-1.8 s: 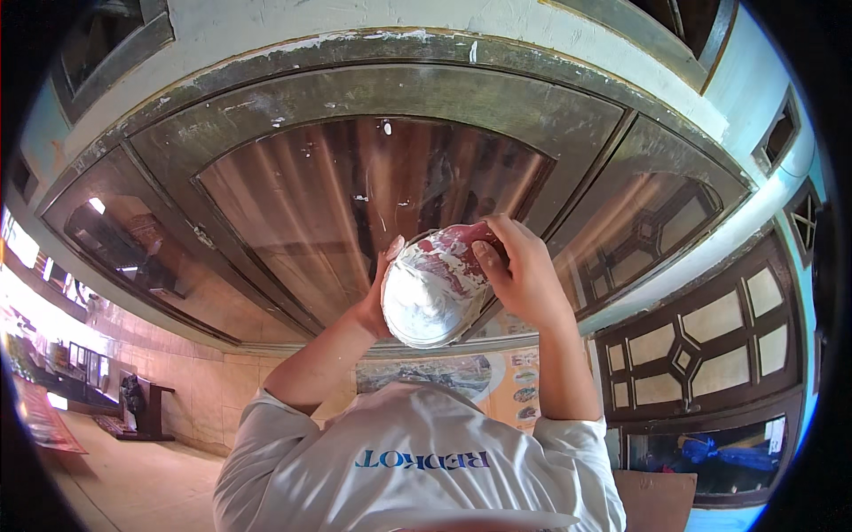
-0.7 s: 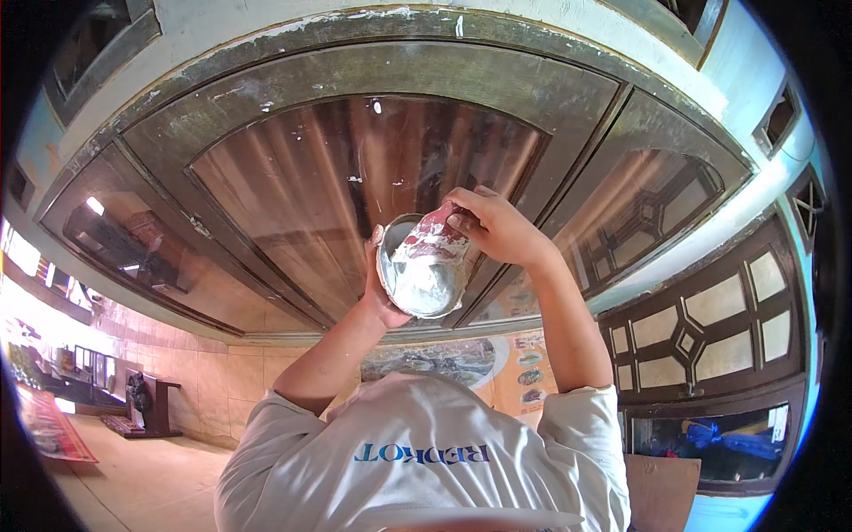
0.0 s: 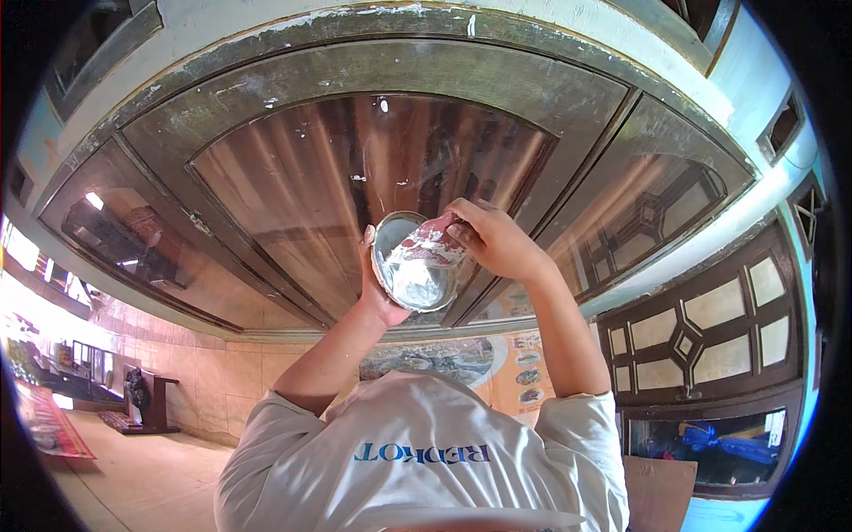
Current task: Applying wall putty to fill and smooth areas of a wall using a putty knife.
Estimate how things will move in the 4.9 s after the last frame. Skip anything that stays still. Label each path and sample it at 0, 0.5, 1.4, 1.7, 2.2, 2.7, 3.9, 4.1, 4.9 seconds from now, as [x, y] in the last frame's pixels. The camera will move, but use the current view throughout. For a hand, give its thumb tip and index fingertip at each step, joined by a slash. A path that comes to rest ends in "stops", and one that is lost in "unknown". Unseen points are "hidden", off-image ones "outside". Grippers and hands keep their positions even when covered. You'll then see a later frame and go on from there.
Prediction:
round tub of white putty: [415, 265] [417, 263] [395, 272] [392, 278] [397, 278] [398, 278] [421, 285] [425, 286] [468, 282]
red putty knife: [431, 242] [442, 239] [432, 277] [452, 237] [438, 249] [428, 247] [463, 265] [476, 264] [506, 290]
left hand: [362, 228]/[427, 225] [369, 227]/[427, 221] [373, 293]/[387, 239] [340, 299]/[380, 240] [327, 270]/[382, 234] [330, 265]/[383, 233] unknown
right hand: [455, 230]/[450, 216] [459, 222]/[462, 219] [448, 259]/[438, 260] [483, 241]/[477, 237] [467, 260]/[476, 251] [463, 260]/[474, 258] [504, 275]/[502, 277] [526, 276]/[518, 274] [547, 296]/[536, 284]

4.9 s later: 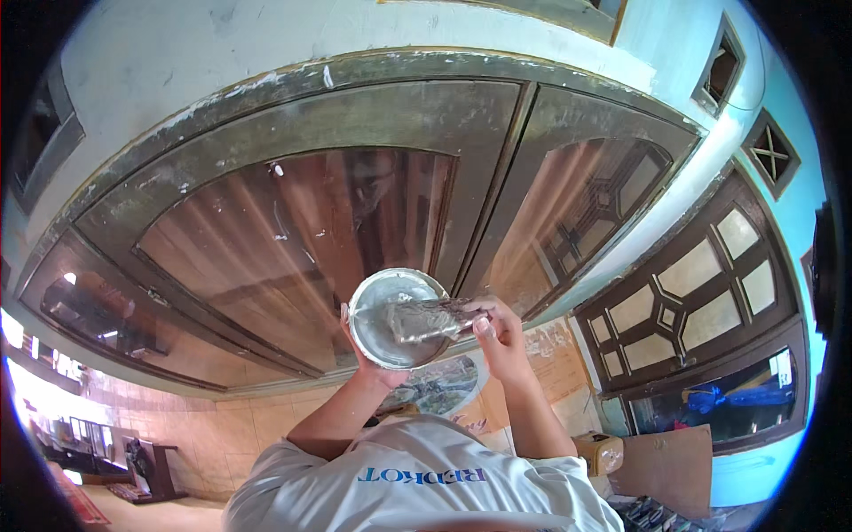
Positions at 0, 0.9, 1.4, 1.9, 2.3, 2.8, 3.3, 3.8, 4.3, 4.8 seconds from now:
round tub of white putty: [398, 318] [419, 313] [400, 315] [381, 318] [388, 317] [392, 316] [397, 313] [396, 316] [395, 319] [393, 323]
red putty knife: [434, 319] [568, 165] [613, 90] [624, 86] [604, 76] [610, 89] [603, 80] [608, 91] [572, 97] [584, 86]
left hand: [342, 305]/[400, 284] [367, 294]/[438, 277] unknown
right hand: [477, 317]/[465, 307] [571, 196]/[569, 182] [605, 111]/[604, 102] [621, 107]/[617, 99] [601, 98]/[597, 91] [606, 110]/[601, 104] [600, 103]/[594, 97] [606, 112]/[600, 107] [574, 119]/[570, 112] [579, 109]/[573, 104]

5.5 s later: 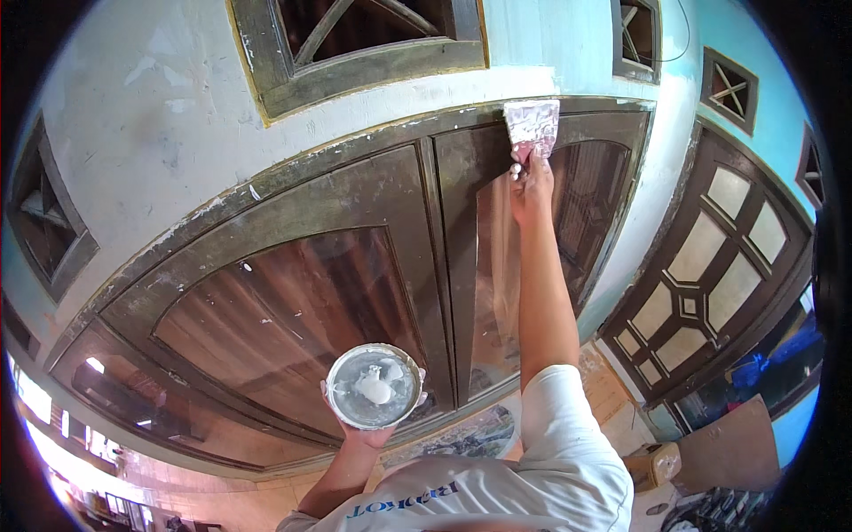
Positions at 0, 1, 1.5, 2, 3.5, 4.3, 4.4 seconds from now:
round tub of white putty: [373, 387] [347, 396] [346, 404] [344, 411] [338, 411] [298, 399] [294, 396]
red putty knife: [531, 126] [444, 127] [439, 143] [394, 159] [321, 357] [291, 373] [288, 370]
left hand: [326, 381]/[376, 352] [301, 392]/[354, 362] unknown
right hand: [533, 149]/[526, 147] [450, 148]/[445, 153] [449, 163]/[444, 165] [401, 181]/[395, 184] [338, 343]/[340, 338] [299, 359]/[307, 356] [296, 357]/[305, 353]

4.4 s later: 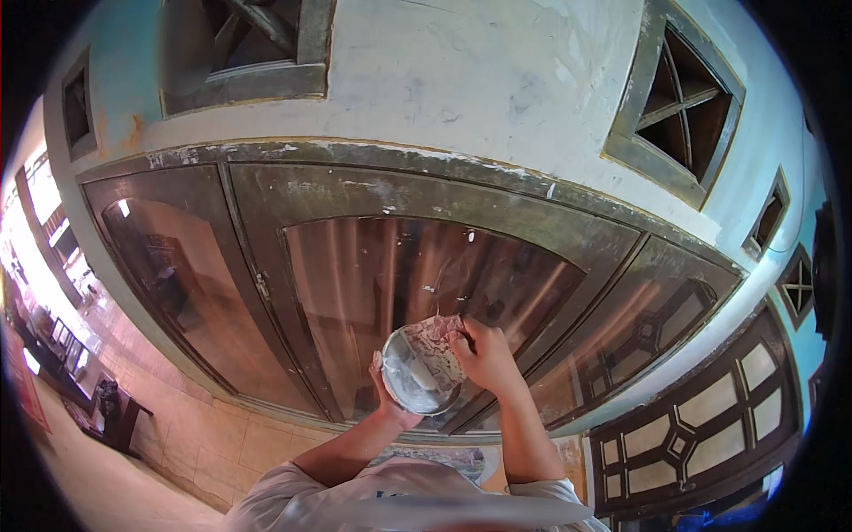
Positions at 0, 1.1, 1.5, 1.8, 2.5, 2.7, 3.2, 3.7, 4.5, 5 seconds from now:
round tub of white putty: [419, 371] [348, 305] [329, 312] [335, 315] [344, 320] [347, 320] [345, 317] [347, 316] [333, 332] [336, 333]
red putty knife: [437, 346] outside outside outside outside outside outside outside outside outside
left hand: [370, 353]/[422, 333] [286, 297]/[335, 268] [270, 313]/[313, 280] [276, 309]/[323, 282] [288, 311]/[342, 284] [289, 314]/[342, 285] [287, 312]/[343, 281] [291, 311]/[342, 282] [281, 324]/[334, 296] [282, 324]/[345, 297]
right hand: [456, 338]/[463, 338] [448, 0]/[449, 6] outside outside outside outside [447, 1]/outside outside outside outside

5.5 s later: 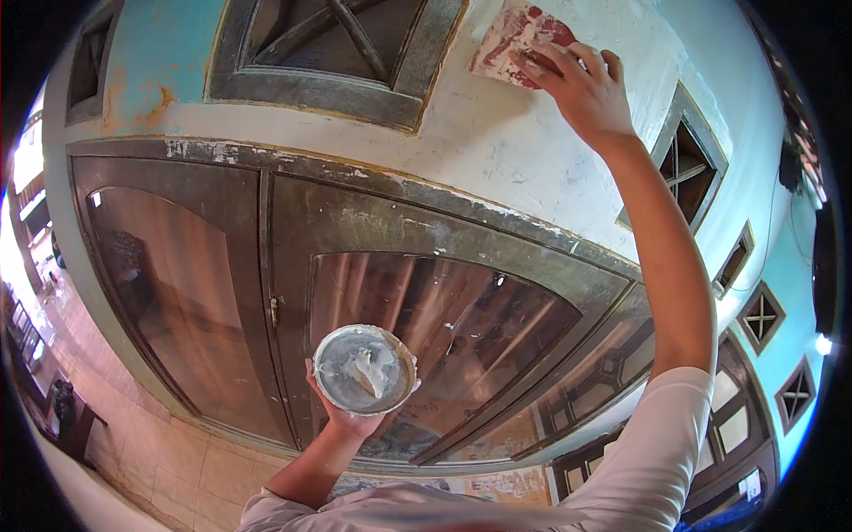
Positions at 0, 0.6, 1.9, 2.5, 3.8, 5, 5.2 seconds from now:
round tub of white putty: [363, 370] [365, 368] [362, 369] [349, 372] [406, 400] [374, 402] [376, 399]
red putty knife: [519, 45] [507, 13] outside outside [584, 68] [530, 130] [535, 100]
left hand: [307, 361]/[362, 335] [307, 357]/[368, 334] [306, 359]/[360, 337] [297, 362]/[346, 338] [350, 390]/[396, 369] [321, 388]/[370, 369] [325, 383]/[373, 369]
right hand: [557, 77]/[519, 57] [538, 32]/[520, 15] outside outside [612, 87]/[601, 86] [552, 153]/[536, 154] [551, 125]/[539, 124]

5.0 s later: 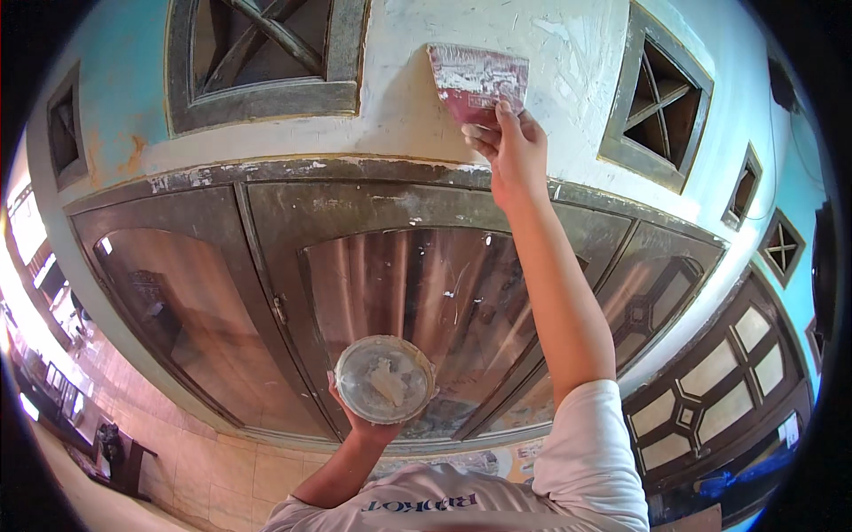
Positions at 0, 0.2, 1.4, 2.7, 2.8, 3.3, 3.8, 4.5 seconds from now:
round tub of white putty: [383, 380] [385, 378] [473, 337] [507, 359] [503, 355] [470, 353] [456, 343] [457, 335]
red putty knife: [478, 82] [477, 51] [535, 315] [568, 313] [545, 316] [516, 318] [508, 338] [498, 312]
left hand: [329, 373]/[376, 349] [334, 369]/[379, 348] [421, 325]/[464, 303] [453, 360]/[486, 324] [450, 356]/[484, 321] [415, 352]/[454, 322] [405, 336]/[454, 312] [413, 322]/[456, 298]
right hand: [506, 100]/[492, 104] [499, 71]/[488, 74] [566, 301]/[558, 305] [589, 322]/[593, 309] [569, 322]/[573, 310] [544, 323]/[548, 326] [542, 334]/[529, 324] [530, 308]/[521, 293]

